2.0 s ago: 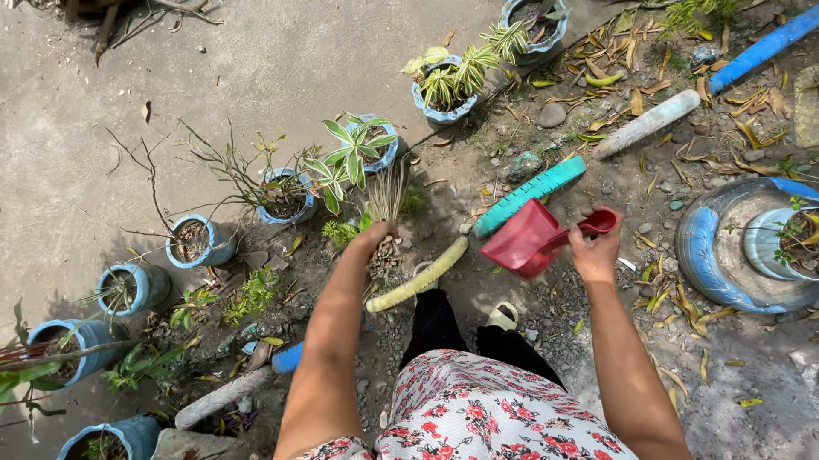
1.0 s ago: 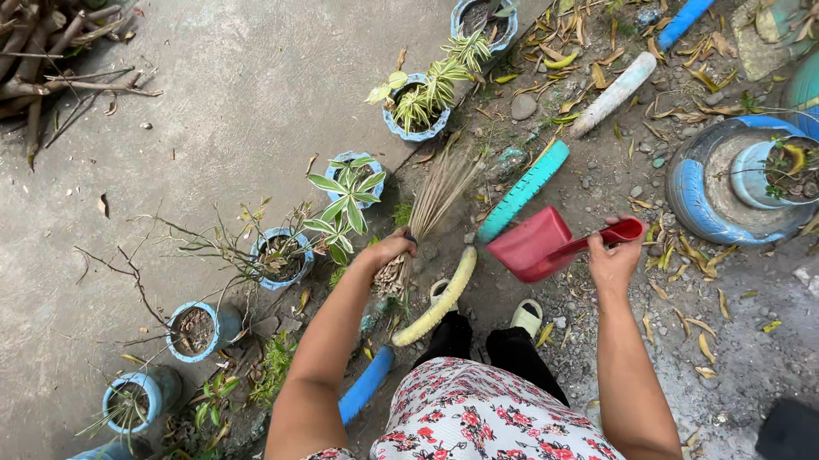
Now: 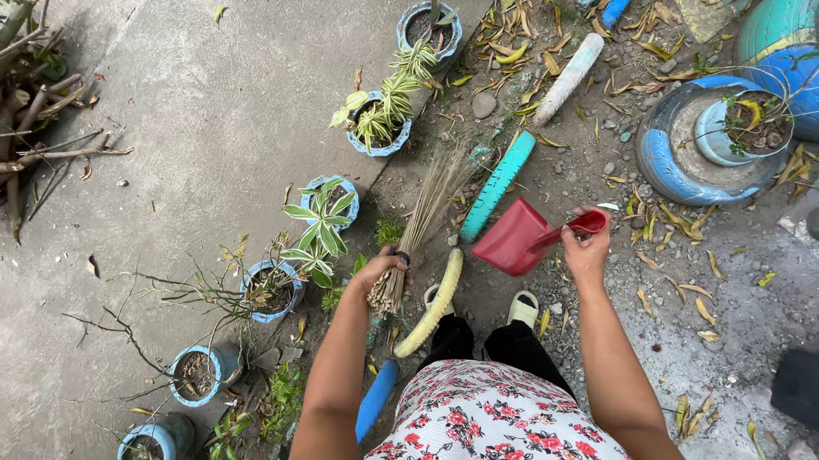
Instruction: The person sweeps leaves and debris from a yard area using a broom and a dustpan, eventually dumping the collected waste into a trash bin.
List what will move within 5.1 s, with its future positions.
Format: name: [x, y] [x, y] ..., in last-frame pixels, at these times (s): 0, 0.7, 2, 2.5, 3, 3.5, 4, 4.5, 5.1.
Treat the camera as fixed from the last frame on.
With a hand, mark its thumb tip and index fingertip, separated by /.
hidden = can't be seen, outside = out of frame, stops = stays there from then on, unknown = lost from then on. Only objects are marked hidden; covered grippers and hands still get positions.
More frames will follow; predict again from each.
stick broom: [421, 222] [441, 253] [417, 249] [458, 330] [503, 341] [558, 296] [580, 315] [587, 285] [615, 251]
red long-handled dustpan: [525, 238] [535, 245] [539, 251] [560, 291] [598, 315] [663, 319] [678, 314] [675, 311] [661, 291]
left hand: [403, 266]/[402, 245] [437, 257]/[442, 263] [400, 285]/[393, 272] [477, 336]/[480, 340] [502, 395]/[483, 360] [583, 321]/[567, 309] [600, 323]/[601, 329] [608, 311]/[596, 296] [596, 294]/[590, 264]
right hand: [567, 228]/[586, 211] [575, 243]/[596, 225] [581, 255]/[602, 237] [611, 275]/[628, 254] [646, 297]/[664, 278] [697, 308]/[722, 292] [710, 313]/[736, 300] [718, 315]/[741, 302] [712, 295]/[735, 282]

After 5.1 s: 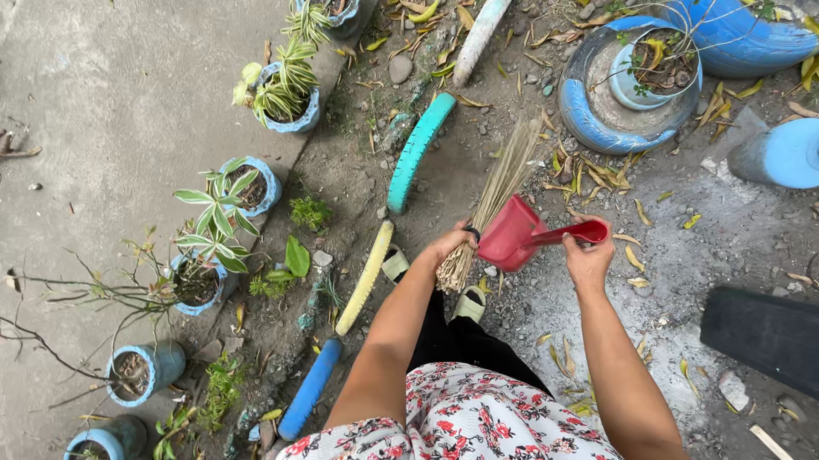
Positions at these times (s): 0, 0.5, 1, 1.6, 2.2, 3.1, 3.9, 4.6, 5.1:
stick broom: [493, 202] [337, 176] [311, 146] [326, 102] [351, 92] [328, 57] [306, 10] outside outside
red long-handled dustpan: [522, 235] [457, 190] [415, 134] [433, 50] [426, 13] [432, 22] outside [406, 37] [400, 17]
left hand: [474, 247]/[475, 218] [344, 187]/[349, 190] [317, 169]/[317, 164] [337, 116]/[345, 122] [358, 108]/[365, 118] [330, 86]/[329, 83] [294, 27]/[291, 36] outside outside
right hand: [567, 233]/[585, 218] [503, 179]/[521, 163] [467, 121]/[486, 101] [470, 21]/outside outside [459, 5]/outside [397, 1]/outside [418, 65]/[429, 67] [412, 54]/[424, 54]

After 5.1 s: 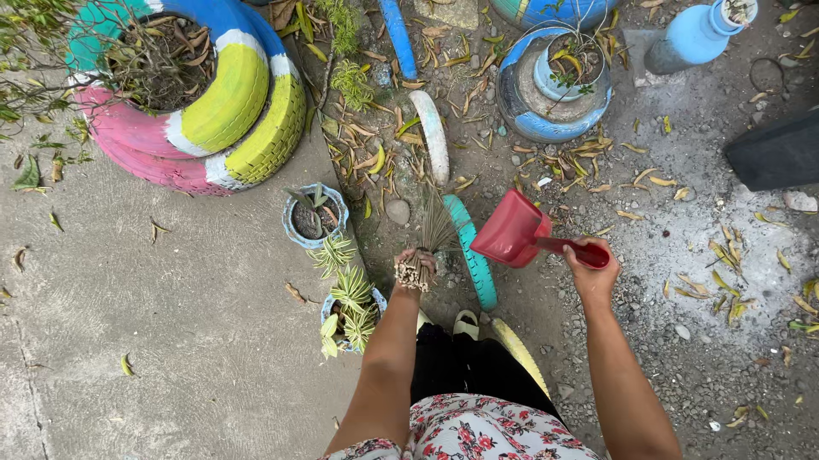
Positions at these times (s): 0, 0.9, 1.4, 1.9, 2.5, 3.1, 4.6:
stick broom: [427, 238] [423, 256] [451, 252] [420, 224] [444, 201] [430, 219] [383, 176]
red long-handled dustpan: [521, 233] [512, 211] [499, 230] [502, 217] [525, 184] [493, 216] [456, 186]
left hand: [414, 244]/[420, 248] [446, 296]/[449, 301] [474, 274]/[481, 279] [435, 234]/[452, 234] [481, 171]/[496, 163] [453, 225]/[467, 224] [392, 231]/[400, 234]
right hand: [565, 252]/[578, 248] [560, 217]/[573, 212] [530, 223]/[538, 216] [543, 175]/[562, 168] [591, 135]/[614, 137] [531, 155]/[549, 148] [481, 161]/[495, 154]

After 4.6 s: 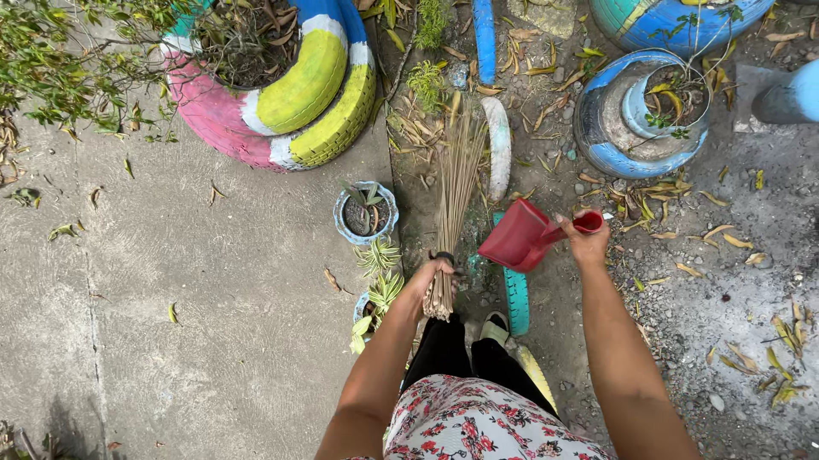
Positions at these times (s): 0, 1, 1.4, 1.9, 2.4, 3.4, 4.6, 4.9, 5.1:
stick broom: [452, 211] [474, 205] [481, 149] [485, 166] [485, 147] [435, 133] [457, 77] [438, 98] [484, 78]
red long-handled dustpan: [526, 236] [553, 245] [551, 241] [550, 216] [559, 184] [509, 100] [548, 110] [540, 113] [536, 108]
left hand: [450, 269]/[458, 272] [469, 229]/[472, 238] [480, 174]/[481, 181] [495, 181]/[501, 190] [486, 183]/[498, 189] [454, 145]/[458, 155] [453, 100]/[454, 113] [450, 107]/[452, 116] [475, 111]/[478, 122]
right hand: [559, 217]/[576, 213] [596, 253]/[613, 257] [588, 246]/[603, 243] [604, 215]/[621, 212] [624, 199]/[640, 197] [550, 112]/[564, 106] [593, 130]/[610, 134] [590, 140]/[604, 144] [588, 139]/[603, 142]

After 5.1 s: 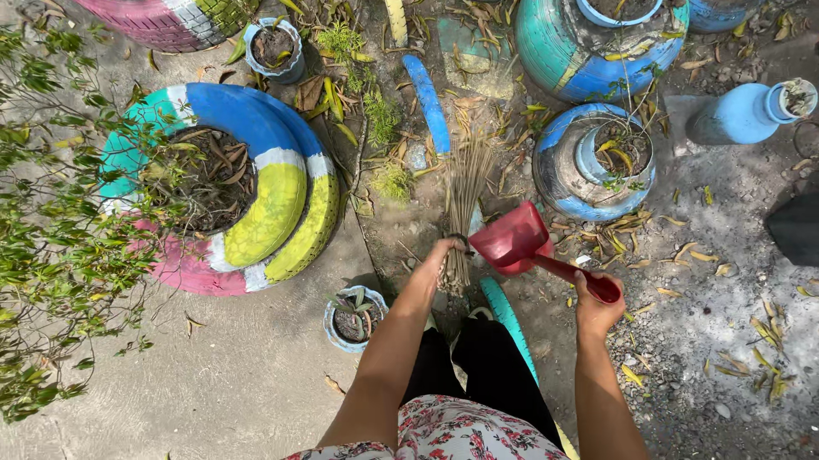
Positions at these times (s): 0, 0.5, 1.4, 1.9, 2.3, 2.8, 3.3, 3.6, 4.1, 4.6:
stick broom: [462, 215] [474, 178] [459, 154] [460, 176] [393, 219] [381, 222] [392, 202] [410, 160] [386, 196] [391, 180]
red long-handled dustpan: [521, 244] [526, 200] [534, 174] [522, 171] [488, 174] [474, 182] [458, 180] [460, 180] [456, 176] [453, 182]
left hand: [460, 248]/[465, 258] [474, 229]/[476, 234] [464, 167]/[466, 173] [474, 215]/[477, 220] [413, 246]/[417, 249] [403, 246]/[407, 249] [398, 236]/[405, 239] [418, 191]/[421, 195] [402, 219]/[413, 225] [406, 198]/[398, 198]
right hand: [580, 276]/[594, 278] [587, 221]/[602, 223] [596, 182]/[609, 180] [576, 173]/[590, 168] [530, 174]/[543, 170] [513, 171]/[526, 164] [509, 170]/[522, 164] [509, 173]/[523, 168] [501, 171]/[515, 166] [491, 174]/[502, 168]

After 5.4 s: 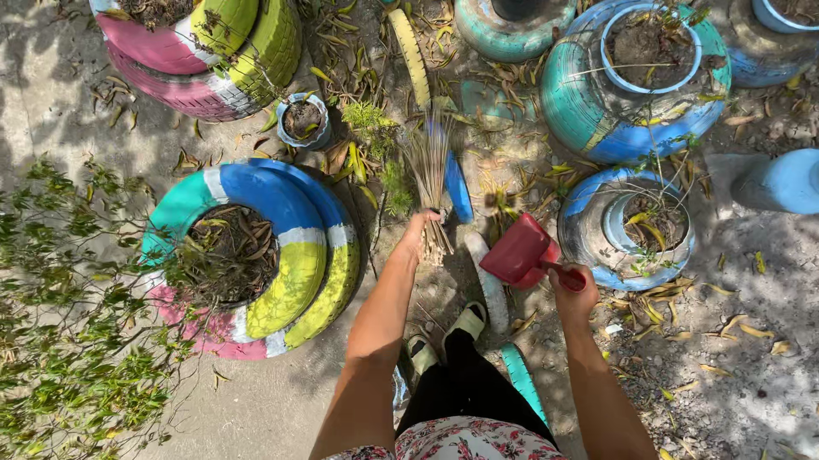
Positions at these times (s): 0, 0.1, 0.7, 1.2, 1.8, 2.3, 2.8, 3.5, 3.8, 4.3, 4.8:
stick broom: [430, 189] [423, 177] [416, 184] [350, 169] [303, 108] [321, 209] [344, 215] [326, 204] [342, 214] [351, 210] [315, 192]
red long-handled dustpan: [523, 254] [529, 249] [511, 229] [420, 155] [413, 143] [422, 157] [390, 133] [357, 133] [352, 139] [361, 135] [371, 127]
left hand: [434, 218]/[435, 223] [428, 218]/[430, 222] [417, 235]/[418, 242] [357, 193]/[361, 199] [292, 216]/[290, 192] [331, 253]/[338, 259] [362, 255]/[367, 262] [342, 237]/[345, 235] [359, 255]/[361, 254] [341, 264]/[346, 266] [300, 268]/[300, 242]
right hand: [551, 271]/[566, 267] [555, 267]/[570, 263] [562, 234]/[579, 232] [474, 171]/[486, 169] [448, 149]/[459, 146] [454, 165]/[466, 159] [396, 143]/[403, 133] [344, 162]/[344, 149] [342, 148]/[350, 144] [395, 125]/[406, 122] [412, 124]/[425, 119]

